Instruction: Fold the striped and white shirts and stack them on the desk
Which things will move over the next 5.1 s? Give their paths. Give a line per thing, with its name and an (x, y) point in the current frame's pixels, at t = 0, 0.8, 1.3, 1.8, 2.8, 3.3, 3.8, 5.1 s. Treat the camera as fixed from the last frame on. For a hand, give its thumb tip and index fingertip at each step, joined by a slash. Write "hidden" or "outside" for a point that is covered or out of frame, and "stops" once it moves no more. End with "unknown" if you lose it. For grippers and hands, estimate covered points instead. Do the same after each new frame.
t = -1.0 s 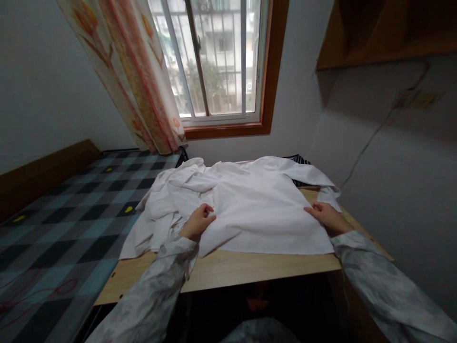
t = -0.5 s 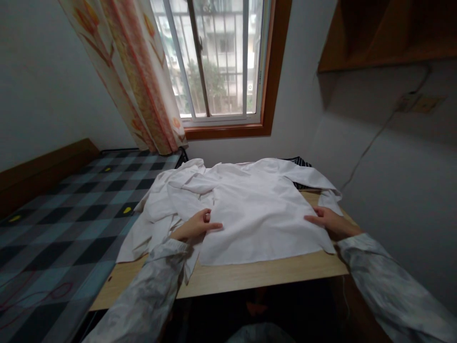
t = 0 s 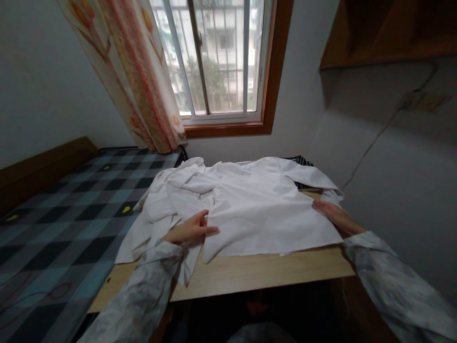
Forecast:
white long-sleeved shirt: (260, 205) (259, 208) (258, 209) (264, 214) (263, 217) (258, 212) (258, 213) (247, 216)
left hand: (219, 228)/(216, 221) (216, 240)/(204, 243) (211, 229)/(208, 231) (218, 239)/(212, 238) (214, 247)/(200, 246) (253, 218)/(250, 200) (240, 222)/(237, 205) unknown

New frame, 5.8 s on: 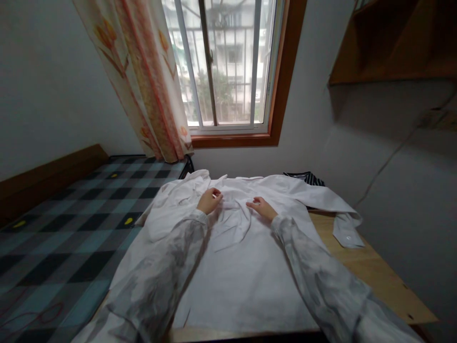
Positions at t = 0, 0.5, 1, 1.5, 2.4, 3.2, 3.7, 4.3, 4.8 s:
white long-sleeved shirt: (251, 233) (251, 235) (257, 236) (260, 237) (261, 236) (260, 237) (258, 239) (251, 237) (249, 236)
left hand: (226, 197)/(222, 196) (218, 207)/(216, 208) (215, 206)/(215, 205) (217, 207)/(216, 209) (216, 211)/(219, 209) (217, 206)/(214, 208) (216, 207)/(214, 209) (215, 207)/(214, 211) (211, 207)/(211, 208)
right hand: (246, 204)/(250, 200) (252, 189)/(255, 194) (272, 194)/(275, 196) (284, 213)/(291, 213) (299, 234)/(305, 230) (303, 253)/(317, 246) (265, 208)/(271, 209) (223, 186)/(226, 190) (224, 194)/(222, 185)

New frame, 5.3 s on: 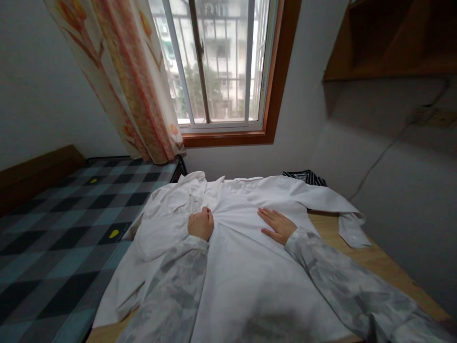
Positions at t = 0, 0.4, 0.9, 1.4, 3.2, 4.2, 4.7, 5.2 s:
left hand: (209, 213)/(209, 213) (209, 211)/(208, 212) (219, 211)/(215, 205) (245, 234)/(245, 216) (225, 231)/(219, 236) (222, 231)/(214, 234) (221, 236)/(212, 238) (224, 199)/(216, 201)
right hand: (263, 229)/(256, 212) (302, 240)/(294, 221) (323, 236)/(316, 225) (346, 202)/(345, 206) (303, 217)/(300, 205) (302, 210)/(303, 209) (309, 209)/(305, 204) (296, 201)/(297, 206)

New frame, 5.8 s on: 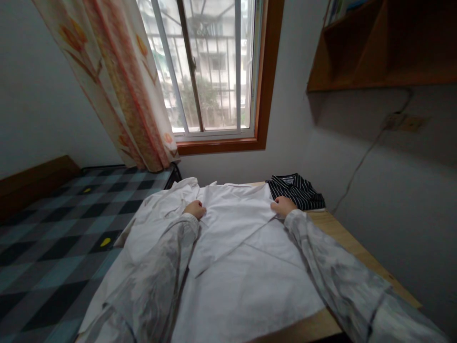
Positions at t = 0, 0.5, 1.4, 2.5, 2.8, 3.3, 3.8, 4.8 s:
white long-sleeved shirt: (243, 250) (240, 246) (240, 240) (242, 243) (242, 243) (243, 244) (242, 245) (255, 244)
left hand: (205, 209)/(202, 209) (213, 188)/(210, 195) (213, 193)/(207, 187) (209, 222)/(201, 213) (203, 214)/(201, 214) (202, 220)/(198, 223) (198, 221)/(197, 225) (237, 230)/(231, 217)
right hand: (271, 204)/(273, 205) (258, 188)/(261, 191) (257, 188)/(260, 179) (275, 202)/(277, 202) (280, 199)/(281, 201) (285, 208)/(287, 209) (271, 228)/(267, 214) (247, 226)/(242, 219)

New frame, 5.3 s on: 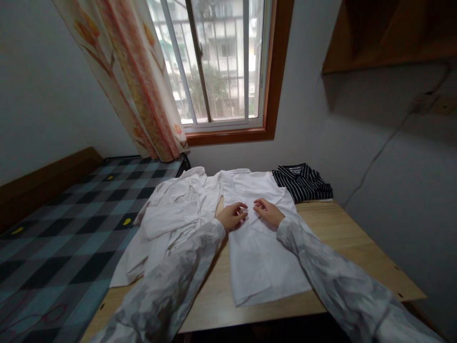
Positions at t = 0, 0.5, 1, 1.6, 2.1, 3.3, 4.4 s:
white long-sleeved shirt: (262, 227) (261, 228) (262, 227) (262, 227) (264, 225) (252, 217) (257, 219)
left hand: (248, 215)/(247, 209) (242, 230)/(239, 211) (237, 223)/(239, 209) (238, 221)/(233, 206) (245, 230)/(235, 206) (229, 209)/(227, 197) (248, 233)/(248, 211)
right hand: (253, 208)/(253, 204) (240, 200)/(242, 201) (249, 197)/(251, 199) (251, 215)/(258, 218) (258, 219)/(263, 223) (264, 218)/(264, 202) (270, 223)/(268, 207)

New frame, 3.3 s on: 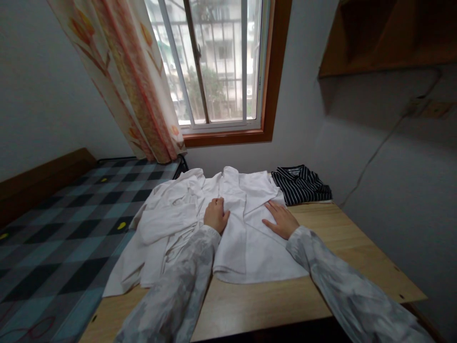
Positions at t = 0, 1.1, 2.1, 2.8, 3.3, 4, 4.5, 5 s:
white long-sleeved shirt: (251, 219) (257, 221) (256, 223) (257, 224) (258, 226) (258, 228) (242, 235) (241, 238)
left hand: (228, 212)/(226, 199) (248, 236)/(248, 213) (249, 257)/(251, 228) (249, 291)/(253, 244) (241, 237)/(237, 220) (232, 225)/(222, 228) unknown
right hand: (264, 220)/(264, 205) (270, 225)/(267, 209) (270, 224)/(269, 208) (270, 223)/(269, 207) (274, 235)/(271, 216) (278, 196)/(282, 194) (271, 219)/(281, 223) (269, 194)/(270, 192)

